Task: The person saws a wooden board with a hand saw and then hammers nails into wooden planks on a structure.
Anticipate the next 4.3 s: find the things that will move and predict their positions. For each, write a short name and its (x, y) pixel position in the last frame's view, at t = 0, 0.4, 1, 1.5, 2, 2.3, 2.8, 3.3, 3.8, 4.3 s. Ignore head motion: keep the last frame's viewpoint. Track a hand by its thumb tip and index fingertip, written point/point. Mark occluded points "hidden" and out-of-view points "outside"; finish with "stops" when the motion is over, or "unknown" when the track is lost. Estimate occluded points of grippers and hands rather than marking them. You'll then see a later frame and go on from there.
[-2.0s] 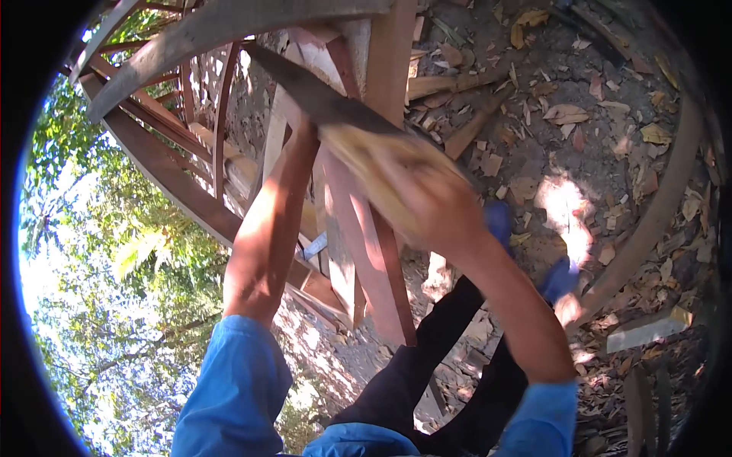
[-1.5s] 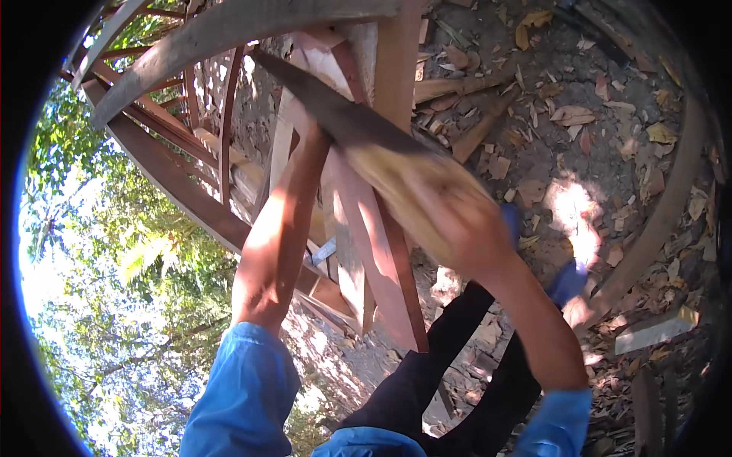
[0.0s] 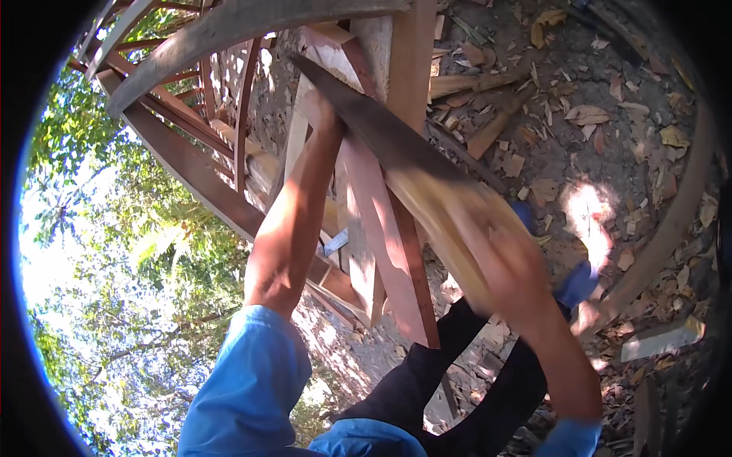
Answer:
hand saw with wooden handle: (406, 166) (428, 206) (435, 214) (456, 223) (484, 225) (590, 362) hidden hidden hidden hidden
reddish wooden board with angled end: (379, 203) (374, 199) (381, 198) (388, 195) (413, 198) (375, 191) (386, 168) (564, 70) (591, 120) (567, 42)
left hand: (322, 74)/(333, 89) (316, 78)/(338, 92) (322, 74)/(339, 92) (319, 75)/(339, 88) (352, 77)/(367, 96) (289, 68)/(309, 88) (281, 145)/(302, 134) (440, 30)/(456, 36) (504, 35)/(516, 49) outside
right hand: (446, 249)/(449, 201) (472, 307)/(484, 251) (459, 297)/(469, 245) (483, 322)/(493, 277) (522, 338)/(537, 302) outside/(582, 454) unknown

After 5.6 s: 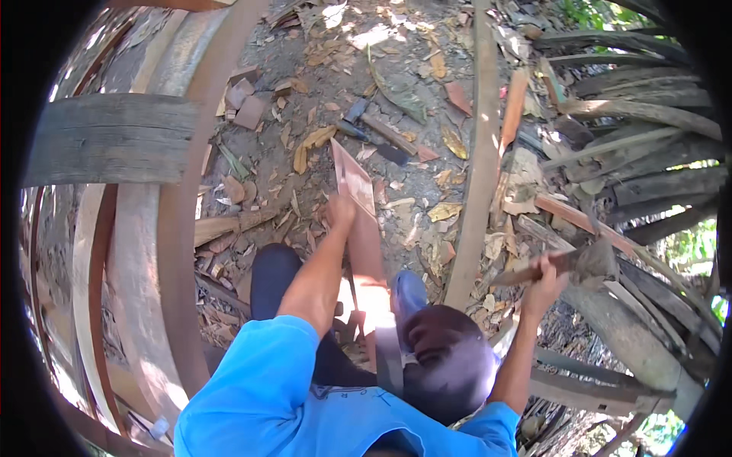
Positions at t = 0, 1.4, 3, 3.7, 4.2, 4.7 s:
hatchet with wooden handle: (558, 265) (390, 233) (398, 201) (414, 210) (424, 175) (481, 140)
left hand: (343, 179)/(342, 194) (166, 290)/(135, 261) (166, 282)/(135, 252) (170, 284)/(136, 252) (165, 290)/(131, 257) (169, 290)/(132, 259)
right hand: (546, 258)/(551, 253) (380, 219)/(394, 212) (425, 183)/(438, 180) (398, 200)/(411, 200) (461, 164)/(468, 172) unknown

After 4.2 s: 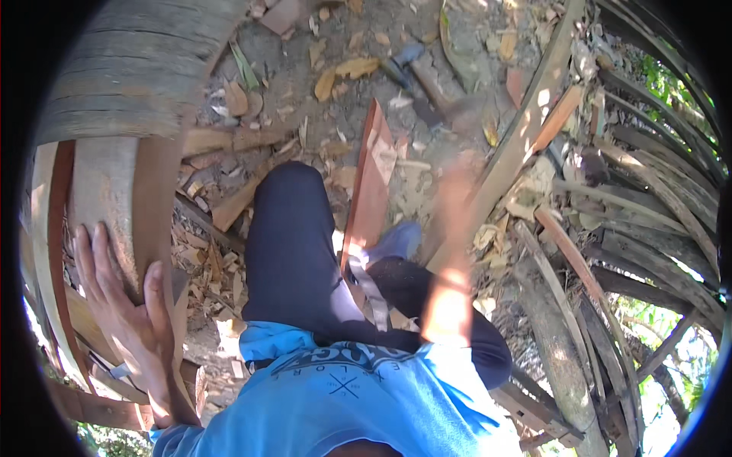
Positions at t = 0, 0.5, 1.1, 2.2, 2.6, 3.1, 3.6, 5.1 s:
hatchet with wooden handle: (457, 160) (541, 169) (655, 198) (394, 200) (668, 225) (555, 190) (396, 210) (577, 228)

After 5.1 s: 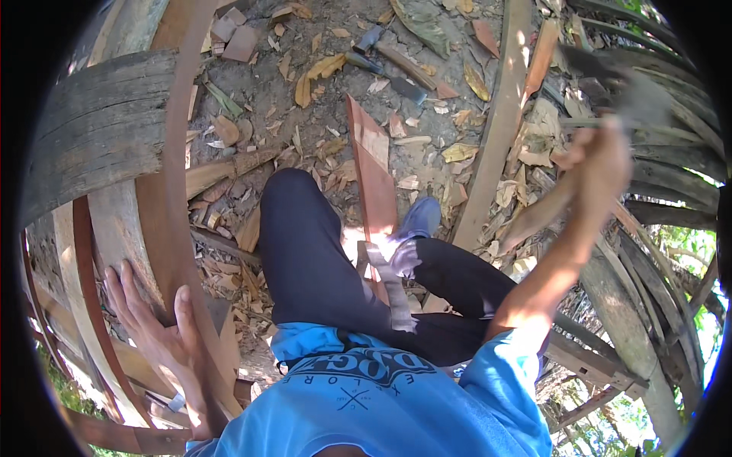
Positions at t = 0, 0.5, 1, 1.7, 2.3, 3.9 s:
hatchet with wooden handle: (589, 154) (426, 182) (431, 196) (412, 182) (434, 139) (412, 95)
left hand: (175, 284)/(123, 261) (172, 281)/(120, 261) (174, 273)/(121, 251) (172, 285)/(119, 264) (180, 288)/(131, 259) (182, 302)/(142, 273)
right hand: (604, 122)/(596, 124) (426, 143)/(423, 155) (440, 159)/(443, 164) (407, 158)/(402, 169) (427, 109)/(431, 111) (430, 75)/(451, 71)

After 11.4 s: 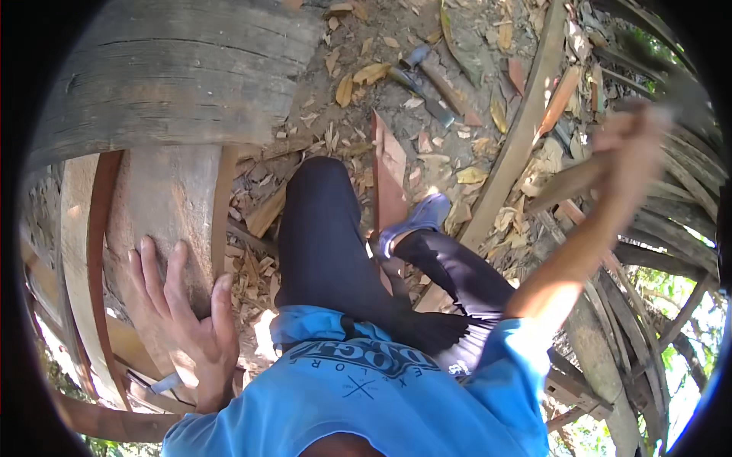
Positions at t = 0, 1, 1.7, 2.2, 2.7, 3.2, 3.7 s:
hatchet with wooden handle: (618, 149) (417, 167) (373, 196) (472, 185) (488, 187) (479, 207) (505, 207)
left hand: (218, 276)/(180, 237) (232, 277)/(196, 237) (218, 273)/(191, 239) (218, 275)/(184, 237) (204, 251)/(140, 225) (202, 267)/(135, 222) outside
right hand: (620, 116)/(608, 115) (422, 134)/(427, 142) (361, 177)/(362, 182) (477, 165)/(477, 167) (493, 168)/(483, 179) (489, 189)/(477, 197) (509, 188)/(499, 196)

